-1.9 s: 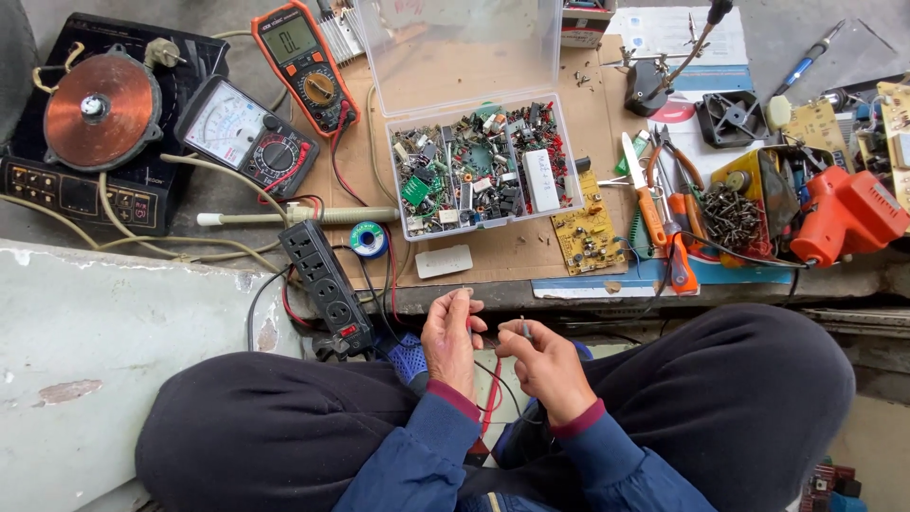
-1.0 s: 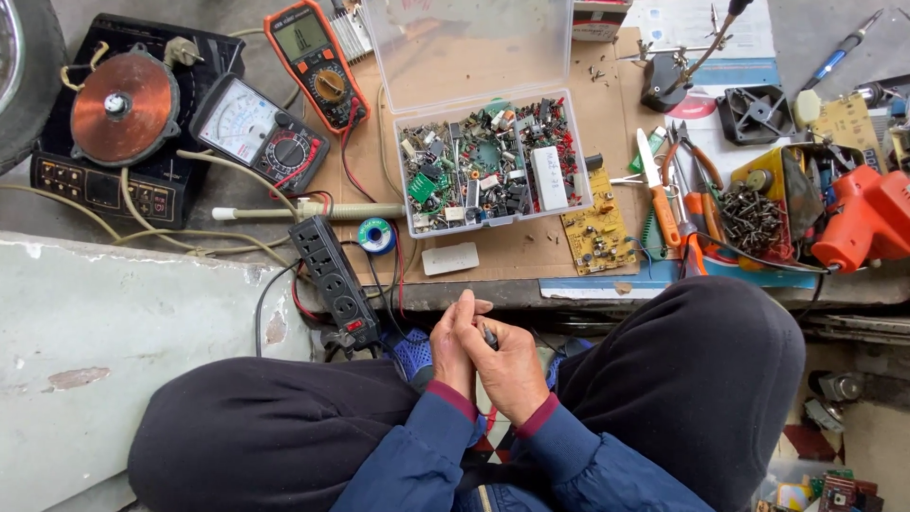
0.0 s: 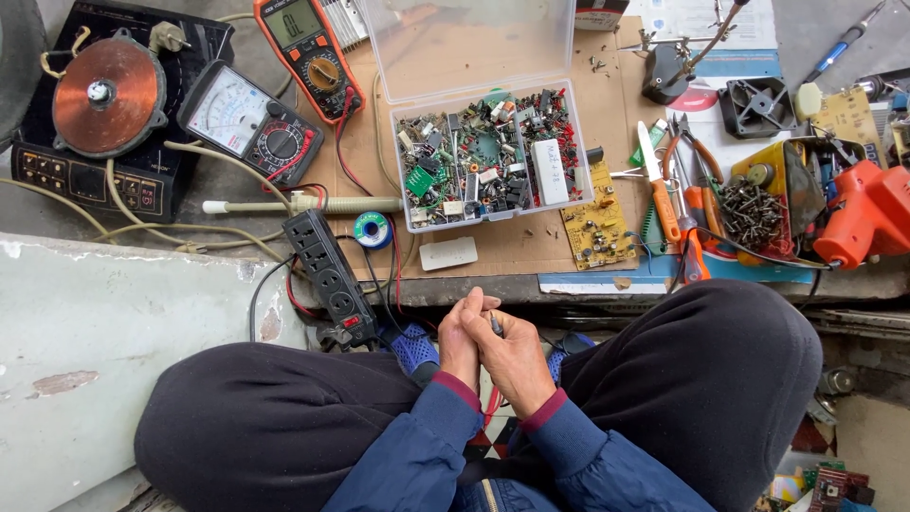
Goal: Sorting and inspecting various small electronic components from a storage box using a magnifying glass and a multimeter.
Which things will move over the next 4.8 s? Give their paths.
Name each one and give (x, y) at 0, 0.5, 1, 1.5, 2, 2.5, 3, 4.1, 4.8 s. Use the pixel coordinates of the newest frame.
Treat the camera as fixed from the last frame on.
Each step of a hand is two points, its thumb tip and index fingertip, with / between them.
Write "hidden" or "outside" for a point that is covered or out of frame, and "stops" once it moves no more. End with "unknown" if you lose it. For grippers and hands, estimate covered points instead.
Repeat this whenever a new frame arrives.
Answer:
black multimeter probe: (495, 326) (495, 326) (495, 325) (496, 325) (497, 324) (514, 323) (511, 292) (507, 273) (509, 279)
left hand: (479, 294)/(495, 303) (479, 294)/(495, 303) (479, 294)/(495, 303) (478, 292)/(495, 302) (472, 294)/(492, 307) (447, 289)/(471, 289) (478, 246)/(501, 250) (447, 163)/(445, 170) (452, 176)/(450, 157)
right hand: (462, 315)/(484, 350) (465, 312)/(486, 347) (465, 313)/(484, 347) (467, 312)/(486, 345) (471, 315)/(482, 347) (487, 318)/(486, 325) (493, 296)/(478, 298) (492, 269)/(475, 274) (495, 273)/(478, 277)

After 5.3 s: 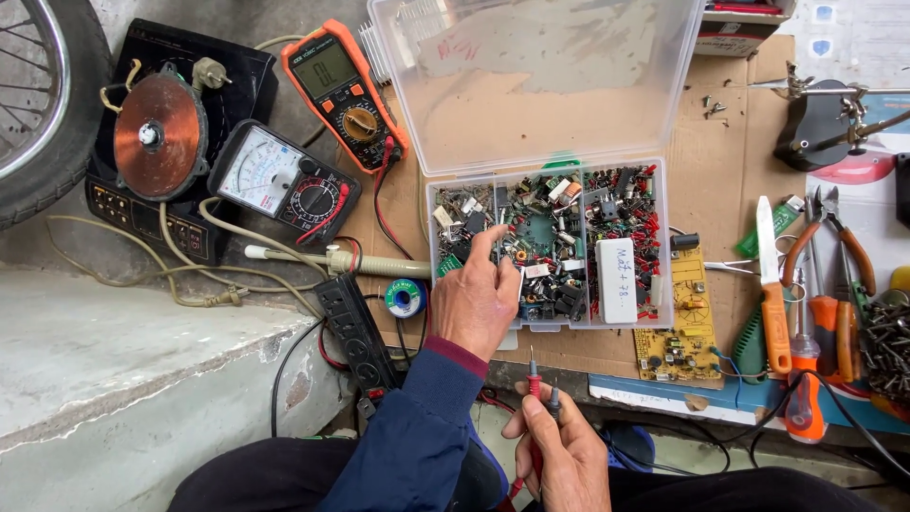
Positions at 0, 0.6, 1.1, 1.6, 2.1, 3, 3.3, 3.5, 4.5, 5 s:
red multimeter probe: (535, 390) (530, 391) (528, 393) (525, 394) (524, 393) (525, 394) (525, 394) (525, 393) (530, 394) (605, 385)
black multimeter probe: (555, 405) (550, 406) (548, 410) (545, 409) (544, 409) (546, 412) (547, 412) (546, 410) (549, 409) (624, 408)
left hand: (500, 264)/(498, 229) (501, 234)/(493, 230) (499, 231)/(501, 220) (508, 219)/(497, 222) (497, 224)/(497, 222) (503, 224)/(497, 216) (500, 224)/(500, 213) (499, 226)/(494, 215) (507, 221)/(504, 222) (540, 271)/(534, 272)
right hand: (536, 402)/(521, 387) (532, 403)/(518, 387) (528, 407)/(516, 390) (523, 408)/(512, 390) (521, 409)/(509, 393) (523, 410)/(511, 394) (522, 410)/(510, 394) (523, 409)/(511, 396) (526, 409)/(515, 396) (588, 394)/(579, 385)

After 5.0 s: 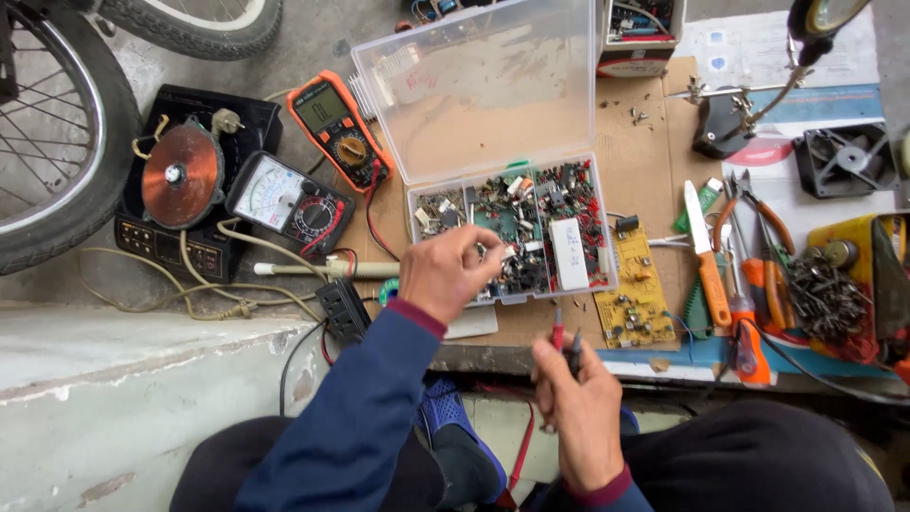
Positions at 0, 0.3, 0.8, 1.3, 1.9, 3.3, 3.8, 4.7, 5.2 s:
red multimeter probe: (557, 338) (574, 327) (569, 368) (556, 382) (517, 413) (520, 408) (510, 413) stops
black multimeter probe: (574, 356) (592, 343) (586, 381) (572, 399) (545, 422) (547, 416) (534, 416) (518, 416) (508, 415)
tiny wire-leaded electronic component: (483, 250) (546, 334) (536, 377) (528, 378) (499, 364) (506, 371) (502, 366) (493, 373) (511, 378)
left hand: (494, 250)/(489, 250) (530, 330)/(530, 339) (529, 388)/(520, 368) (524, 387)/(525, 365) (487, 370)/(489, 357) (503, 391)/(485, 340) (502, 376)/(487, 340) (493, 379)/(478, 351) (502, 383)/(491, 350)
right hand: (543, 347)/(537, 343) (565, 333)/(554, 344) (553, 370)/(549, 379) (538, 381)/(544, 401) (526, 419)/(514, 412) (524, 411)/(516, 408) (511, 410)/(502, 406) (538, 409)/(517, 380) (510, 416)/(510, 398)

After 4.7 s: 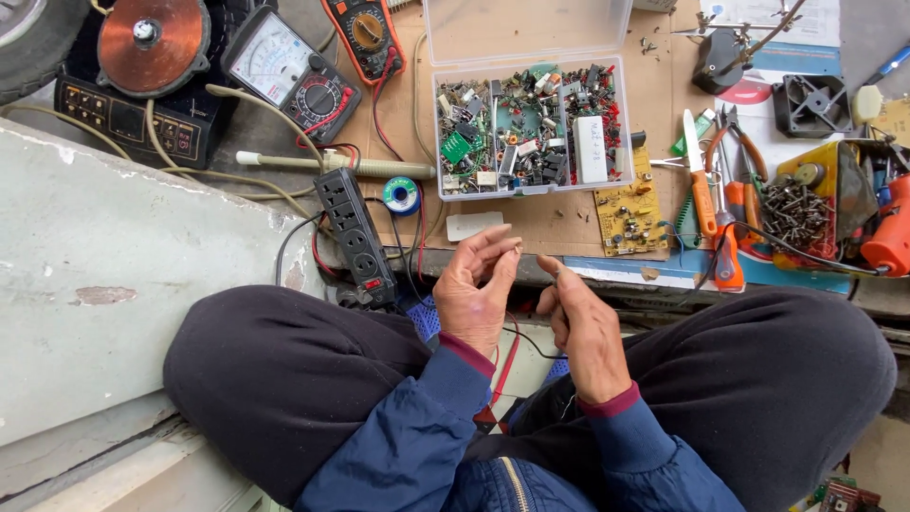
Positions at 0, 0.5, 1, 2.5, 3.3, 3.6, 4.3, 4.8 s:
red multimeter probe: (522, 299) (521, 299) (525, 308) (518, 312) (522, 327) (525, 331) stops
black multimeter probe: (540, 290) (536, 284) (541, 284) (541, 300) (554, 322) stops
tiny wire-leaded electronic component: (519, 250) (530, 262) (532, 272) (534, 276) (539, 289) (541, 294) stops
left hand: (519, 256)/(506, 230) (524, 263)/(510, 239) (536, 275)/(523, 249) (536, 282)/(523, 258) (529, 300)/(524, 271) (533, 305)/(528, 281) (537, 313)/(532, 287) (536, 313)/(532, 288)
right hand: (568, 274)/(540, 260) (539, 283)/(539, 268) (539, 283)/(535, 262) (547, 283)/(540, 266) (556, 299)/(540, 286) (557, 303)/(547, 290) (560, 310)/(552, 296) (559, 311)/(550, 297)

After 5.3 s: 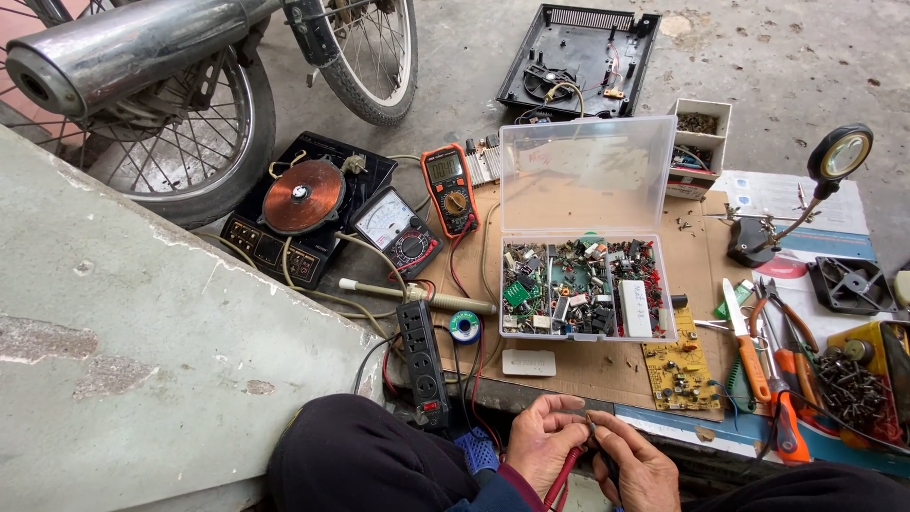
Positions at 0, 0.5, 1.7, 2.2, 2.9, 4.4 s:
red multimeter probe: (573, 457) (573, 457) (572, 457) (572, 456) (572, 457) (555, 347)
black multimeter probe: (600, 445) (600, 445) (598, 446) (598, 445) (598, 446) (567, 359)
tiny wire-leaded electronic component: (587, 420) (588, 420) (585, 420) (585, 419) (585, 420) (553, 355)
left hand: (582, 432)/(577, 407) (582, 433)/(578, 406) (581, 432)/(577, 406) (581, 432)/(577, 406) (582, 433)/(580, 408) (549, 361)/(545, 352)
right hand: (604, 434)/(595, 418) (604, 433)/(594, 418) (602, 433)/(593, 418) (602, 433)/(593, 418) (603, 432)/(592, 419) (560, 366)/(571, 350)

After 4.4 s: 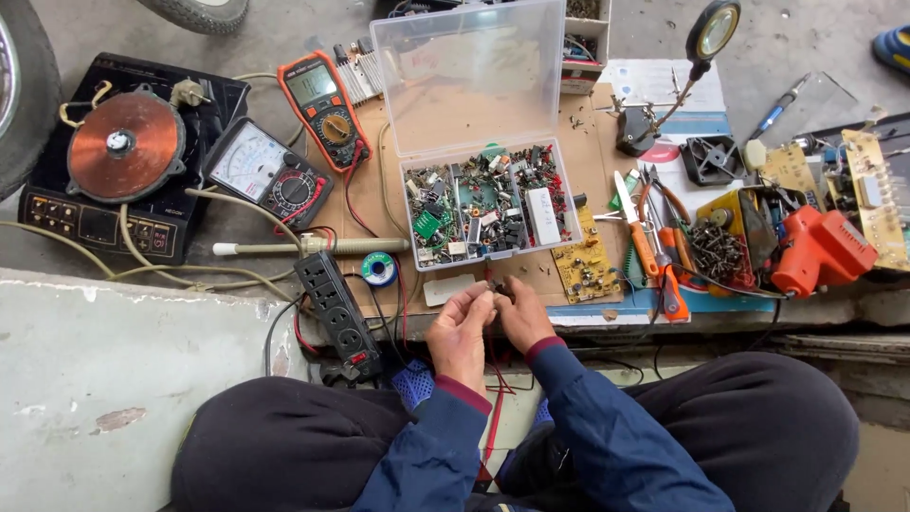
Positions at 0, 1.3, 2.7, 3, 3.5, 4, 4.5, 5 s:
magnifying glass on helping-hands stand: (681, 95) (681, 95) (732, 93) (826, 133) (572, 365) (529, 387) (519, 377) (517, 373)
red multimeter probe: (489, 279) (531, 287) (531, 287) (531, 287) hidden hidden hidden hidden
black multimeter probe: (502, 289) (528, 301) (528, 301) (528, 301) hidden hidden hidden hidden
tiny wire-leaded electronic component: (491, 290) (567, 329) (512, 284) (506, 260) (494, 314) hidden hidden hidden
left hand: (488, 297)/(481, 288) (557, 337)/(558, 334) (504, 290)/(506, 290) (500, 272)/(497, 266) (490, 328)/(484, 321) (488, 336)/(473, 323) stops
right hand: (497, 297)/(505, 278) (582, 337)/(573, 330) (724, 95)/(715, 99) (837, 96)/(810, 136) (574, 369)/(547, 355) (529, 395)/(522, 359) (521, 392)/(519, 357) (521, 387)/(520, 354)

